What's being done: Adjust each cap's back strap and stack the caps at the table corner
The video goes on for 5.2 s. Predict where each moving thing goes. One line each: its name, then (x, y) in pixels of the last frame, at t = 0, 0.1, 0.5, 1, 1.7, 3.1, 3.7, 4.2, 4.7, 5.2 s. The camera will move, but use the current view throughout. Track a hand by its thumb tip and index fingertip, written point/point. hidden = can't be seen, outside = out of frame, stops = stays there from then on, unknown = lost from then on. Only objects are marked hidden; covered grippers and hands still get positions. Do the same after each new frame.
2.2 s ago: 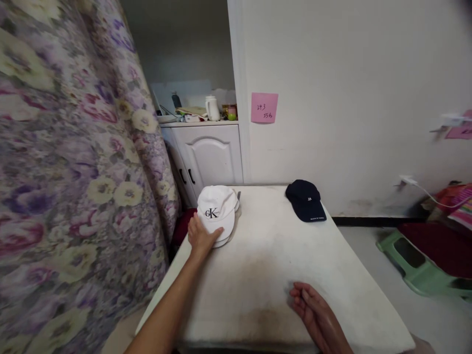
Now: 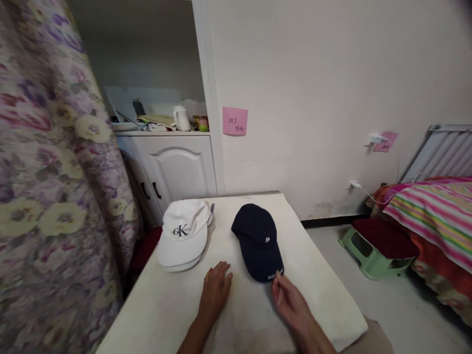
navy baseball cap: hidden (255, 255) (247, 305) outside outside outside hidden outside outside outside
left hand: (231, 274)/(233, 267) (230, 271)/(234, 267) (214, 274)/(216, 262) (220, 335)/(224, 323) outside outside outside outside outside outside

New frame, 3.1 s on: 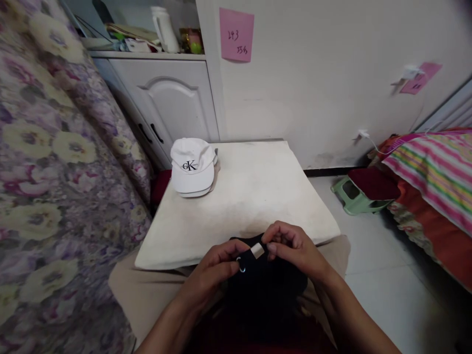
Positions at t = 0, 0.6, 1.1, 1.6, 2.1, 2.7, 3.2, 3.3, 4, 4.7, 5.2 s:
navy baseball cap: (265, 287) (263, 289) (266, 291) (265, 288) (263, 288) (258, 287) (254, 296) (255, 296) (258, 287) stops
left hand: (243, 266)/(251, 260) (252, 262)/(251, 245) (252, 264)/(252, 235) (251, 260)/(252, 233) (249, 255)/(250, 236) (245, 252)/(244, 245) (249, 251)/(244, 255) (247, 250)/(245, 255) (245, 248)/(243, 254) (246, 255)/(251, 245) (254, 257)/(246, 256)
right hand: (266, 247)/(264, 244) (259, 257)/(246, 251) (256, 264)/(257, 257) (257, 252)/(262, 248) (253, 263)/(254, 254) (255, 249)/(252, 243) (239, 267)/(237, 244) (238, 264)/(236, 247) (255, 242)/(253, 230) (251, 249)/(255, 249) (249, 252)/(253, 253)

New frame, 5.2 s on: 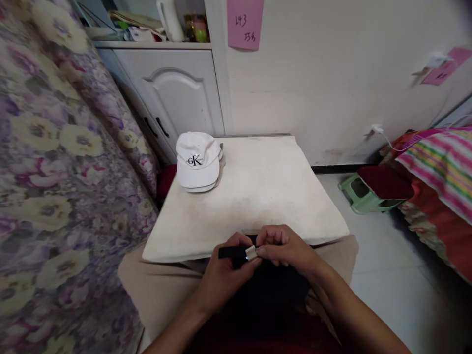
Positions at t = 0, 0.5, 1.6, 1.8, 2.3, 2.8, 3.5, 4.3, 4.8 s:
navy baseball cap: (267, 291) (266, 285) (271, 293) (272, 293) (271, 291) (272, 277) (275, 271) (265, 279) (260, 253)
left hand: (261, 257)/(252, 256) (246, 255)/(242, 254) (259, 261)/(259, 249) (258, 263)/(261, 247) (254, 255)/(257, 244) (248, 254)/(252, 257) (245, 250)/(248, 241) (241, 251)/(242, 251) (226, 220)/(224, 219)
right hand: (255, 252)/(259, 252) (269, 240)/(273, 245) (267, 261)/(262, 256) (261, 259)/(261, 254) (262, 256)/(264, 253) (289, 213)/(289, 217) (307, 204)/(305, 211) (298, 207)/(298, 210) (308, 229)/(285, 240)

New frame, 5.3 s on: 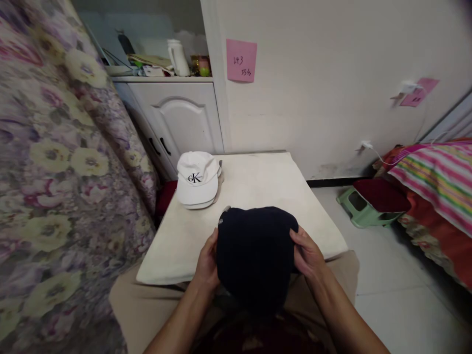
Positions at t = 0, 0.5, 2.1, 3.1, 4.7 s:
navy baseball cap: (255, 258) (262, 247) (252, 255) (255, 254) (249, 252)
left hand: (223, 230)/(230, 231) (231, 213)/(238, 214) (222, 226)/(231, 220) (218, 236)/(236, 233) unknown
right hand: (287, 232)/(284, 220) (294, 219)/(281, 222) unknown

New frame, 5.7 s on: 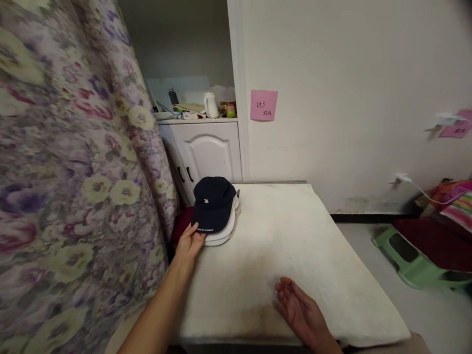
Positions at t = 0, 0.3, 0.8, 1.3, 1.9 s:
left hand: (200, 223)/(198, 210) (197, 218)/(195, 206) (199, 231)/(197, 223) (200, 230)/(192, 225) (215, 222)/(196, 215)
right hand: (290, 285)/(285, 281) (289, 286)/(284, 282) (286, 286)/(282, 283) (287, 287)/(282, 284) (280, 278)/(275, 272)

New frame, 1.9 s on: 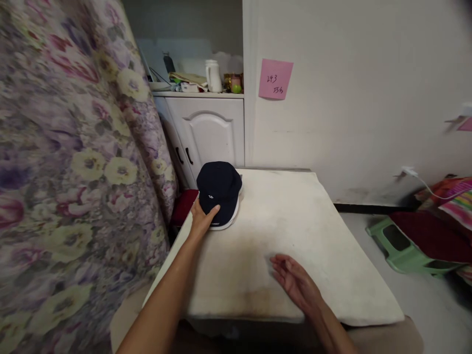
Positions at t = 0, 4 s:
right hand: (287, 263)/(281, 257) (236, 237)/(233, 232)

